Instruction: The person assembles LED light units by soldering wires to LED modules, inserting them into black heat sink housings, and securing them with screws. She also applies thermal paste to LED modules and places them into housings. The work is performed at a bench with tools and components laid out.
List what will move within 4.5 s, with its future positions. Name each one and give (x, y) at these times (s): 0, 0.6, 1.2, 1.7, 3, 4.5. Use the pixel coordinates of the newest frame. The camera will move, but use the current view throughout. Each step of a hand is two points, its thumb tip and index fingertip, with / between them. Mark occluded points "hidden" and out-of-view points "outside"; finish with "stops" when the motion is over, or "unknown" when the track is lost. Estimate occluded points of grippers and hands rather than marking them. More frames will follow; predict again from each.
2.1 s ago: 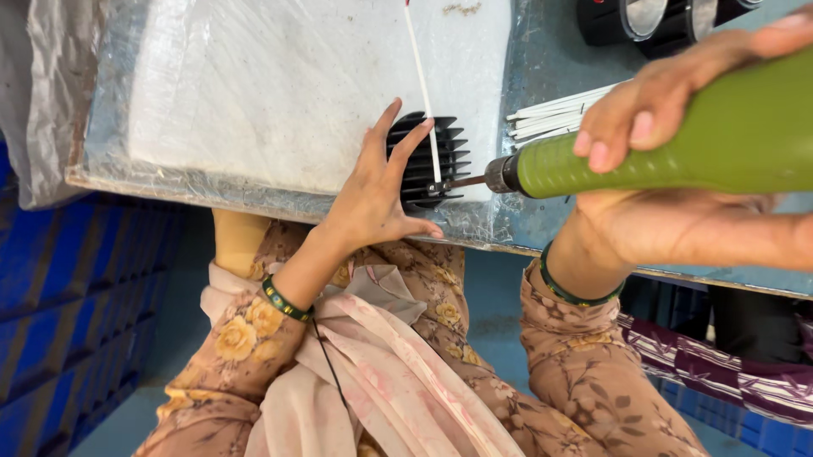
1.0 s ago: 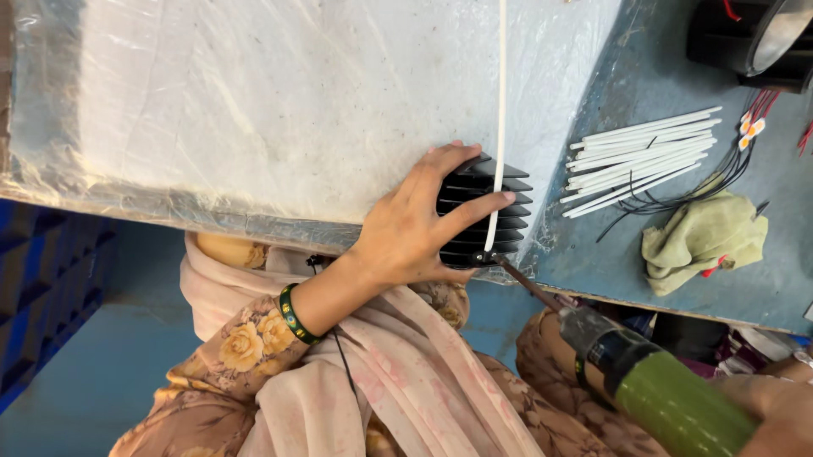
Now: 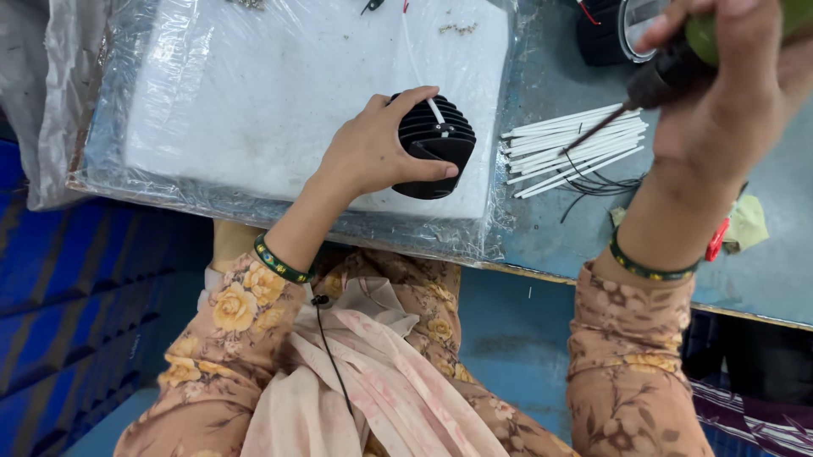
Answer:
green electric screwdriver: (692, 57) outside hidden hidden outside outside
black finned housing with white-sleeved wire: (432, 146) (428, 154) (447, 200) outside outside outside
left hand: (447, 178)/(431, 89) (431, 192)/(422, 101) (433, 247)/(455, 169) (405, 198)/(405, 162) (401, 206)/(401, 179) (407, 208)/(408, 179)
right hand: (717, 21)/(699, 17) outside (497, 174)/(463, 168) (510, 13)/(539, 13) outside outside

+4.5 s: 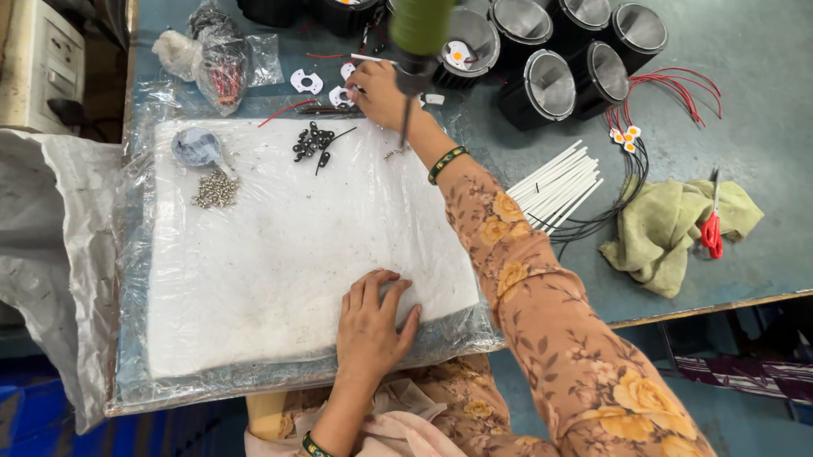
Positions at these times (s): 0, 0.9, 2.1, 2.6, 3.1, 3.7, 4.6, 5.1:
empty black finned housing: (540, 89) (540, 89) (540, 89) (540, 89) (540, 89) (540, 89) (417, 214) (374, 275)
white plastic LED holder: (306, 81) (309, 72) (349, 121) stops
white plastic LED holder: (402, 100) (402, 100) (402, 100) (412, 94) (406, 97) (393, 134) stops
white plastic LED holder: hidden hidden (394, 136) (382, 151) stops
white plastic LED holder: (342, 96) hidden (364, 166) stops
left hand: (414, 308)/(406, 281) (421, 300)/(410, 275) (421, 296)/(411, 273) (421, 298)/(413, 275) (420, 296)/(412, 273) (411, 302)/(402, 279) (409, 302)/(347, 258) (387, 312)/(331, 249)
right hand: (341, 92)/(339, 82) (337, 94)/(312, 73) (409, 150)/(418, 120) (425, 92)/(418, 72) (417, 78)/(415, 71) (431, 72)/(442, 51) (437, 252)/(422, 242) (382, 321)/(370, 298)

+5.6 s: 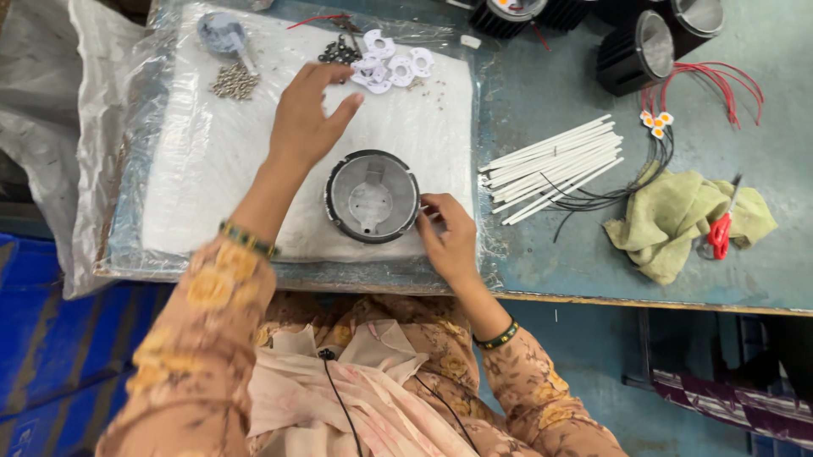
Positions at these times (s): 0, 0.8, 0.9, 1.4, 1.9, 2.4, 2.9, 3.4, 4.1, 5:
white plastic LED holder: (366, 72) (363, 73) (363, 73) (346, 86) (296, 131) (294, 190) (295, 187) (297, 190) (314, 184) (314, 245)
white plastic LED holder: (379, 84) (379, 84) (379, 84) (349, 98) stops
LED module with red and black wires: hidden hidden hidden hidden hidden (658, 125) (658, 125) (746, 126) outside (366, 288)
left hand: (355, 99)/(346, 72) (366, 88)/(354, 61) (369, 91)/(354, 60) (358, 89)/(336, 76) (279, 118)/(280, 119) (282, 190)/(278, 188) (285, 188)/(280, 184) (289, 190)/(284, 186) (315, 177)/(314, 176) (304, 242)/(317, 243)
right hand: (423, 210)/(424, 199) (405, 218)/(408, 210) (409, 218)/(413, 210) (414, 216)/(417, 209) (413, 218)/(414, 213) (645, 124)/(651, 118) (645, 149)/(645, 149) (765, 97)/(755, 101) outside (376, 275)/(379, 288)

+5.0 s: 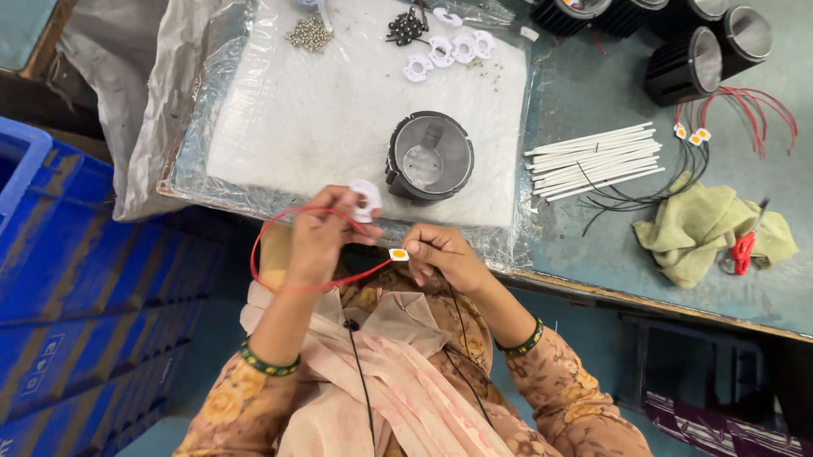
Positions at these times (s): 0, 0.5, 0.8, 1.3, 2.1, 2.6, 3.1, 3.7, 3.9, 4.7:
white plastic LED holder: (363, 199) (161, 217) (392, 229) (399, 248) (404, 249) (405, 259) (408, 250) (411, 250) (410, 248) (340, 131)
LED module with red and black wires: (399, 254) (385, 273) (393, 278) (401, 252) (406, 250) (406, 260) (408, 251) (411, 251) (410, 249) (342, 132)
left hand: (347, 201)/(357, 205) (171, 235)/(150, 212) (390, 229)/(398, 206) (402, 272)/(402, 230) (395, 236)/(412, 227) (404, 242)/(414, 232) (398, 253)/(412, 228) (404, 247)/(414, 222) (401, 248)/(410, 234) (332, 138)/(330, 122)
right hand: (411, 242)/(410, 257) (396, 263)/(393, 272) (410, 270)/(408, 275) (419, 242)/(417, 262) (424, 256)/(429, 262) (420, 261)/(431, 264) (422, 252)/(429, 251) (424, 254)/(420, 245) (422, 253)/(420, 245) (362, 32)/(375, 33)

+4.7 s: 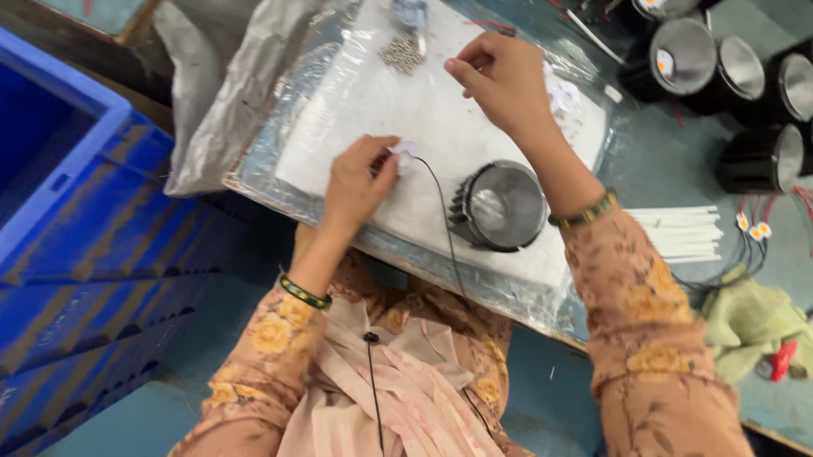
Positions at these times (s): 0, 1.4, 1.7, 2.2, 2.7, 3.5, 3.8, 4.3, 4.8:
white plastic LED holder: (403, 154) (440, 111) (433, 142) (423, 152) stops
LED module with red and black wires: (404, 155) (441, 111) (434, 143) (422, 156) stops
thermal paste applicator stick: (420, 38) hidden hidden outside outside outside outside outside (433, 0)
left hand: (393, 159)/(395, 143) (438, 120)/(441, 100) (425, 153)/(431, 136) (414, 160)/(419, 144) stops
right hand: (451, 65)/(463, 68) outside (473, 6)/(475, 3) outside outside outside outside outside outside

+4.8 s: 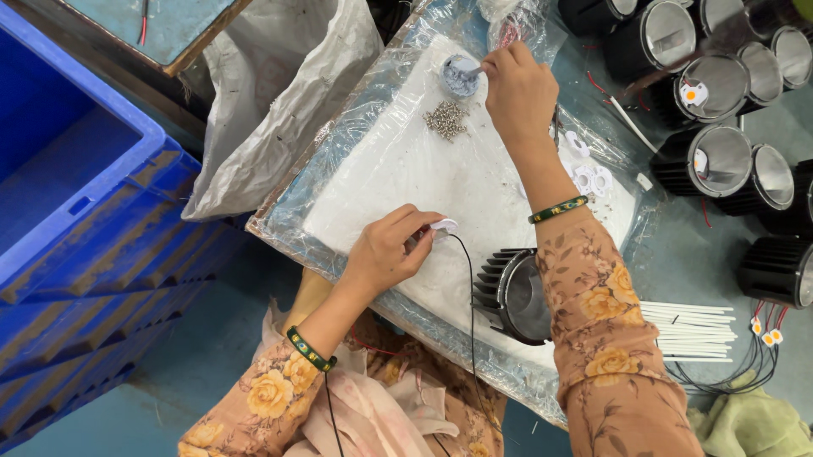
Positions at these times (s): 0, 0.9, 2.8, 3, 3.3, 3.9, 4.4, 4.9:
white plastic LED holder: (443, 226) (443, 226) (457, 179) (451, 189) (411, 278) (459, 355) stops
LED module with red and black wires: (442, 230) (441, 230) (458, 182) (452, 191) (412, 279) (460, 356) stops
thermal paste applicator stick: (475, 72) (477, 74) hidden hidden (530, 322) (476, 358) stops
left hand: (433, 232)/(439, 219) (433, 233)/(440, 218) (457, 188)/(461, 169) (446, 195)/(450, 176) (402, 279)/(407, 262) (438, 359)/(453, 332) stops

